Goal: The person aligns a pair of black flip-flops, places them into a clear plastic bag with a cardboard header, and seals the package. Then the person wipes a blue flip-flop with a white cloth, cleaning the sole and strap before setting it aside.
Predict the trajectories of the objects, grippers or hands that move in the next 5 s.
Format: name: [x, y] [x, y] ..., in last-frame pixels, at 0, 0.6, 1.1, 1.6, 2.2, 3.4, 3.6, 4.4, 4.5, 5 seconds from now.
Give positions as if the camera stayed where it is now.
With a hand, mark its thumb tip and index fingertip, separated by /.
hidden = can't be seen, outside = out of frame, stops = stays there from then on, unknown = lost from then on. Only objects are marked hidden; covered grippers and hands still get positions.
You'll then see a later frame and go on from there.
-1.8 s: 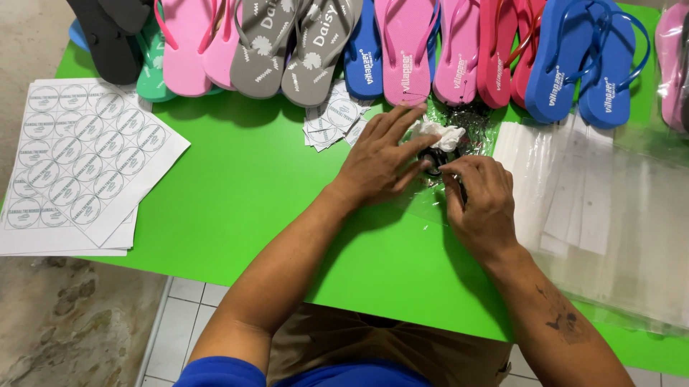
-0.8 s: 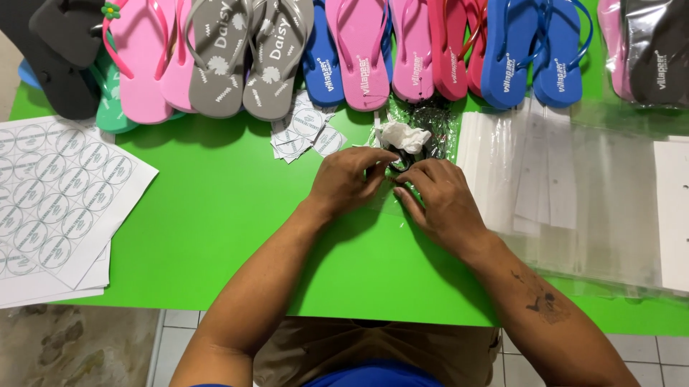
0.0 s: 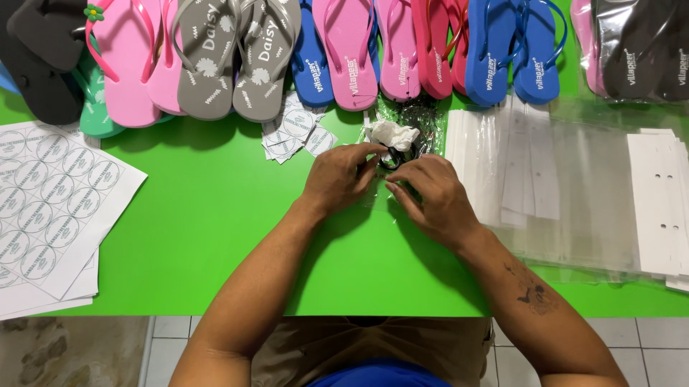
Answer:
blue flip-flop: [492, 42] [489, 35] [517, 19] [368, 122] [353, 178] [360, 188] stops
crumpled white cloth: [393, 135] [393, 135] [393, 135] [393, 135] [393, 135] [405, 149] [408, 157] [397, 166] [394, 167] [398, 161]
left hand: [374, 159]/[385, 150] [375, 166]/[381, 169] [367, 154]/[375, 157] [305, 113]/[325, 89] [347, 114]/[346, 135] [390, 157]/[382, 128] [386, 153]/[395, 148] [387, 157]/[372, 122] [391, 158]/[374, 125] [382, 155]/[368, 128]
right hand: [391, 184]/[392, 176] [466, 71]/[508, 69] [542, 36]/[523, 46] [398, 188]/[416, 140] [383, 206]/[388, 168] [428, 153]/[432, 158] [442, 150]/[431, 139] [424, 155]/[421, 148] [420, 157]/[422, 143] [421, 157]/[414, 165]

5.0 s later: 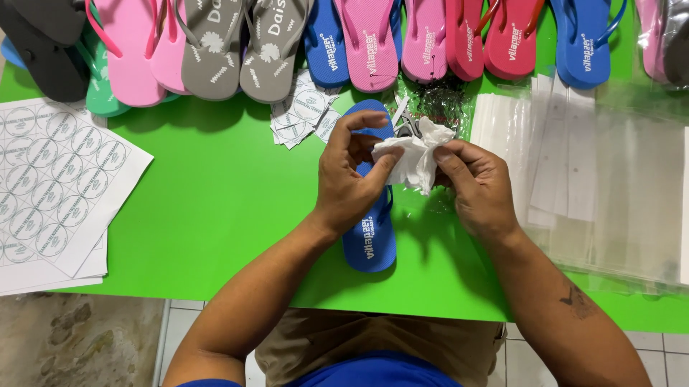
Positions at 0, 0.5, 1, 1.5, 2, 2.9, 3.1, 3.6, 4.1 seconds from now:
crumpled white cloth: [415, 156] [417, 163] [430, 161] [421, 158] [423, 165] [431, 159] [435, 159] [418, 166] [422, 168]
left hand: [396, 149]/[381, 119] [403, 159]/[413, 148] [407, 161]/[404, 149] [398, 152]/[397, 143] [403, 159]/[412, 149] [409, 168]/[413, 140] [408, 167]/[414, 153] [402, 161]/[411, 137] [428, 191]/[408, 125]
right hand: [440, 151]/[432, 160] [454, 146]/[428, 149] [434, 156]/[430, 139] [427, 159]/[425, 160] [426, 163]/[422, 157] [431, 174]/[435, 146] [429, 171]/[434, 144] [425, 174]/[433, 145] [438, 165]/[444, 156]

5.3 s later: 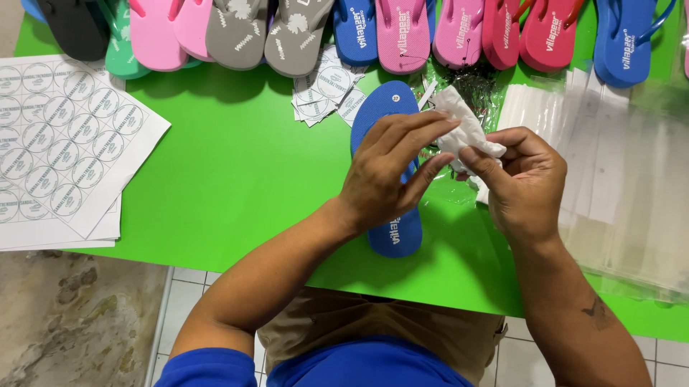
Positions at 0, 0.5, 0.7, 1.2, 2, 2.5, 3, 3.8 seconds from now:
blue flip-flop: [402, 172] [402, 172] [402, 172] [407, 148] [420, 147] [420, 160] [442, 175] [405, 158]
crumpled white cloth: [463, 129] [472, 149] [440, 169] [448, 181] [474, 147] [499, 152] [497, 148] [437, 208]
left hand: [447, 155]/[448, 120] [412, 121]/[414, 93] [377, 100]/[352, 106] [405, 109]/[404, 124] [402, 96]/[425, 116] [398, 109]/[432, 105] [434, 152]/[450, 114] [411, 114]/[414, 88]
right hand: [465, 154]/[484, 144] [457, 156]/[463, 142] [429, 177]/[430, 166] [432, 186]/[436, 178] [466, 149]/[467, 140] [487, 145]/[501, 146] [481, 139]/[488, 136] [424, 199]/[426, 192]

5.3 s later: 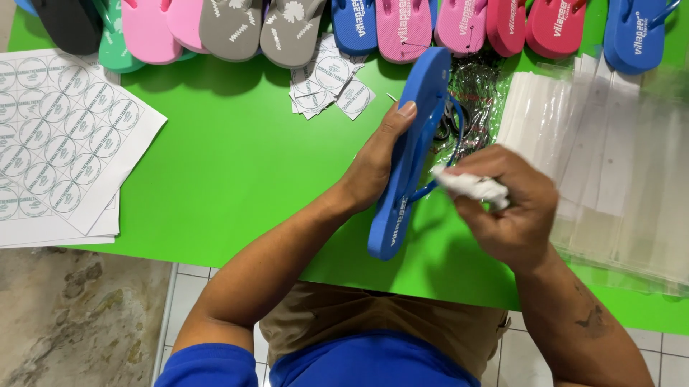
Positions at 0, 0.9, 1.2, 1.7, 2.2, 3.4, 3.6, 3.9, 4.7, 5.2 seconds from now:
blue flip-flop: [412, 152] [407, 151] [397, 140] [399, 129] [416, 147] [409, 146] [413, 147] [421, 149] [437, 189] [440, 185]
crumpled white cloth: [470, 186] [469, 170] [456, 181] [443, 172] [459, 176] [457, 168] [464, 172] [512, 134] [479, 176] [506, 149]
left hand: [414, 108]/[434, 94] [382, 90]/[408, 106] [365, 83]/[399, 97] [386, 104]/[395, 64] [424, 122]/[412, 74] [378, 92]/[409, 117] [379, 94]/[413, 117] [401, 113]/[432, 126] [460, 210]/[470, 169] [460, 206]/[468, 164]
right hand: [451, 184]/[452, 176] [455, 163]/[455, 152] [438, 174]/[440, 161] [434, 170]/[431, 157] [434, 160]/[450, 155] [454, 177]/[444, 168] [458, 179]/[453, 169] [495, 137]/[493, 127] [448, 180]/[461, 166] [488, 153]/[511, 134]

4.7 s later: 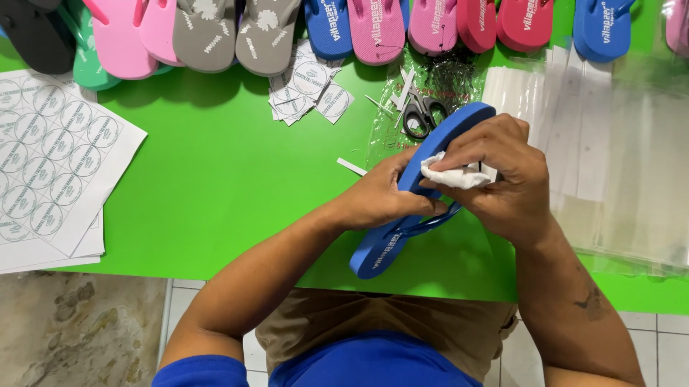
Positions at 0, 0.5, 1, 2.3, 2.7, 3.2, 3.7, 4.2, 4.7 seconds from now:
blue flip-flop: [418, 188] [420, 184] [420, 182] [427, 162] [422, 158] [418, 148] [426, 154] [414, 143] [401, 131]
crumpled white cloth: [455, 173] [480, 145] [502, 112] [533, 101] [525, 106] [448, 147] [525, 101] [464, 134] [425, 168]
left hand: [441, 207]/[449, 166] [440, 204]/[447, 162] [442, 200]/[448, 161] [428, 160]/[430, 157] [411, 132]/[424, 151] [408, 120]/[423, 144] [408, 134]/[433, 146] [394, 131]/[429, 123] [374, 114]/[417, 122]
right hand: [426, 179]/[437, 164] [463, 150]/[483, 130] [477, 109]/[502, 108] [507, 93]/[529, 96] [497, 99]/[521, 101] [436, 149]/[452, 136] [502, 91]/[522, 95] [453, 134]/[461, 125] [418, 168]/[418, 156]

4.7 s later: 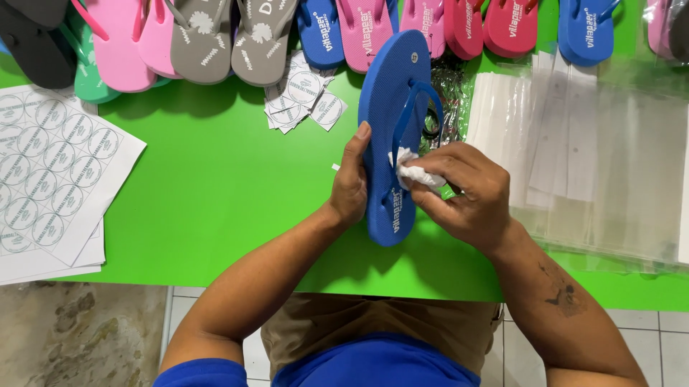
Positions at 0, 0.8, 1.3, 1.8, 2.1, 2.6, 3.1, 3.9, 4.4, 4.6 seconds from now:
blue flip-flop: [392, 137] [405, 145] [404, 142] [390, 126] [375, 123] [362, 106] [353, 101] [342, 102] [415, 112] [416, 114]
crumpled white cloth: [416, 172] [456, 133] [437, 156] [407, 171] [407, 177] [394, 178] [417, 180] [397, 205] [446, 159] [427, 172]
left hand: [365, 121]/[408, 128] [364, 115]/[407, 124] [376, 126]/[412, 128] [360, 106]/[409, 103] [330, 107]/[379, 95] [332, 112]/[373, 87] [319, 104]/[365, 81] [327, 103]/[363, 88] [428, 165]/[404, 97] [388, 145]/[406, 97]
right hand: [409, 172]/[409, 161] [436, 134]/[448, 124] [420, 150]/[426, 147] [400, 166]/[396, 159] [400, 171]/[393, 164] [395, 178]/[382, 170] [407, 184]/[401, 173] [389, 208]/[380, 199] [439, 159]/[453, 154] [412, 164]/[421, 162]

